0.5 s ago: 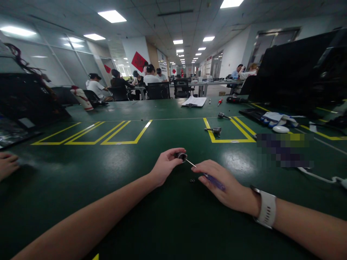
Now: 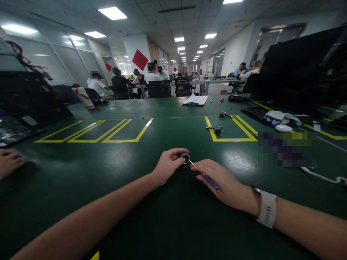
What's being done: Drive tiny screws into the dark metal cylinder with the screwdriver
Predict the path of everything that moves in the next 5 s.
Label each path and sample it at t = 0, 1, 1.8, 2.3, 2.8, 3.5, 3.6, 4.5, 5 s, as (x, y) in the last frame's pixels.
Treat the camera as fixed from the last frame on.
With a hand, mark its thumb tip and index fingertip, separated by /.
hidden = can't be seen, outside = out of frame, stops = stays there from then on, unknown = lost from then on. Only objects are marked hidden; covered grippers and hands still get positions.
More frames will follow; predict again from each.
purple-handled screwdriver: (205, 176) (216, 159) (214, 162) (220, 181) (211, 188) (216, 169) (214, 167) (219, 167) (215, 181)
left hand: (187, 160)/(189, 152) (185, 157)/(188, 152) (184, 164)/(189, 153) (187, 167)/(191, 155) (190, 168)/(193, 157) (189, 163)/(189, 152) (187, 163)/(187, 151) (188, 164)/(188, 153) (191, 163)/(192, 155)
right hand: (200, 180)/(189, 171) (211, 156)/(209, 169) (208, 155)/(207, 166) (210, 183)/(203, 181) (201, 188)/(194, 184) (209, 169)/(206, 179) (207, 164)/(206, 176) (211, 166)/(206, 174) (205, 181)/(197, 176)

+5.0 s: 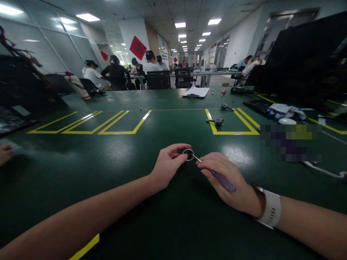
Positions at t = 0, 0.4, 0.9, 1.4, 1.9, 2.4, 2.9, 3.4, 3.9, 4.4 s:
purple-handled screwdriver: (216, 174) (214, 179) (213, 181) (213, 181) (213, 180) (208, 190) (210, 179) (205, 140) (194, 150) (191, 147)
dark metal cylinder: (187, 155) (188, 157) (188, 157) (188, 158) (189, 158) (189, 159) (181, 148) (174, 139) (172, 142) (173, 144)
left hand: (190, 155)/(191, 146) (189, 156)/(192, 148) (190, 156)/(193, 148) (190, 156)/(194, 148) (190, 158)/(193, 148) (190, 158)/(194, 150) (183, 156)/(185, 139) (182, 145)/(176, 136) (181, 144)/(176, 144) (180, 145)/(176, 147)
right hand: (205, 174)/(196, 168) (203, 177)/(195, 174) (203, 180)/(194, 176) (202, 179)/(196, 176) (202, 177)/(195, 173) (199, 183)/(194, 180) (201, 179)/(192, 174) (194, 139)/(190, 143) (185, 150)/(184, 150) (188, 144)/(188, 147)

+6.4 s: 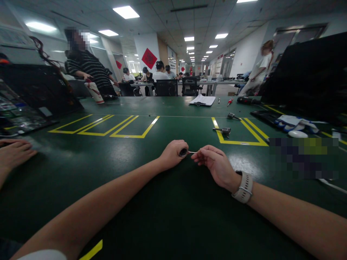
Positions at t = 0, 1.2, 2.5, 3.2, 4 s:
purple-handled screwdriver: (201, 155) (200, 155) (210, 155) (206, 157) (206, 158)
right hand: (200, 150)/(200, 154) (199, 150)/(200, 155) (201, 149)/(202, 157) (199, 153)/(197, 155) (196, 155)/(195, 160)

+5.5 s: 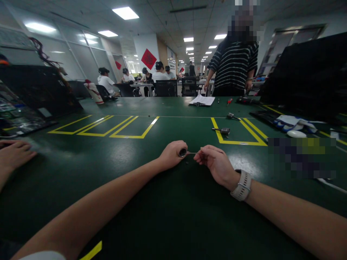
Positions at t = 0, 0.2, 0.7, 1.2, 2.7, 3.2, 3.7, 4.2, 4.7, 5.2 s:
purple-handled screwdriver: (202, 154) (205, 154) (206, 155) (204, 156) (201, 155) (201, 154) (206, 154) (208, 155) (209, 155) (207, 150)
left hand: (189, 153)/(185, 154) (189, 153)/(184, 154) (189, 153)/(184, 154) (188, 151)/(184, 152) (189, 153)/(185, 154) (189, 153)/(185, 154) (190, 154)/(184, 154) (189, 154)/(185, 154) (190, 155)/(186, 155) (192, 160)/(190, 155)
right hand: (201, 149)/(201, 154) (203, 150)/(203, 155) (203, 149)/(204, 155) (195, 154)/(192, 157) (200, 151)/(196, 155) (202, 150)/(200, 155) (206, 148)/(204, 155) (205, 148)/(205, 156) (204, 149)/(203, 156) (201, 148)/(201, 150)

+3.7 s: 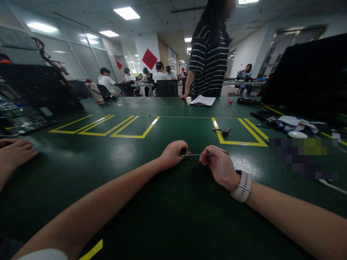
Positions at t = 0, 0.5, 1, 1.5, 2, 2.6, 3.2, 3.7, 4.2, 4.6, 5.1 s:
purple-handled screwdriver: (207, 154) (209, 155) (210, 155) (208, 150) (206, 151) (205, 152) (203, 151) (187, 153) (179, 158) (180, 160) (184, 159)
dark metal cylinder: (182, 152) (183, 151) (183, 153) (184, 154) (187, 158) (187, 159) (186, 159) (180, 155) hidden hidden hidden
left hand: (190, 154)/(185, 154) (190, 154)/(185, 154) (191, 155)/(187, 155) (193, 160)/(190, 155) (196, 172)/(191, 160) (195, 166)/(195, 162) (193, 155)/(194, 153) (175, 134)/(179, 140) (172, 133)/(175, 137) (175, 134)/(177, 139) (177, 136)/(178, 140)
right hand: (206, 148)/(205, 155) (206, 148)/(205, 156) (204, 149)/(204, 156) (201, 148)/(201, 150) (198, 148)/(196, 151) (197, 151)/(195, 152) (196, 151)/(192, 151) (177, 164)/(181, 157) (175, 163)/(175, 160) (179, 162)/(175, 162) (185, 161)/(179, 161)

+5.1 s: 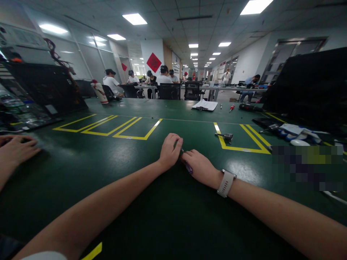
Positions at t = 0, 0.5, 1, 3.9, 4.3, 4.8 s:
purple-handled screwdriver: (187, 163) (202, 160) (227, 158) (260, 129) (224, 123) (185, 158)
dark metal cylinder: (273, 128) (273, 128) (273, 128) hidden (226, 114) (183, 143)
left hand: (181, 139)/(182, 144) (183, 140)/(183, 145) (184, 141)/(184, 146) (185, 141)/(185, 147) (185, 142)/(185, 147) (189, 139)/(193, 145)
right hand: (188, 165)/(182, 164) (205, 164)/(197, 164) (229, 161)/(221, 160) (262, 128)/(256, 131) (226, 128)/(222, 131) (186, 165)/(184, 165)

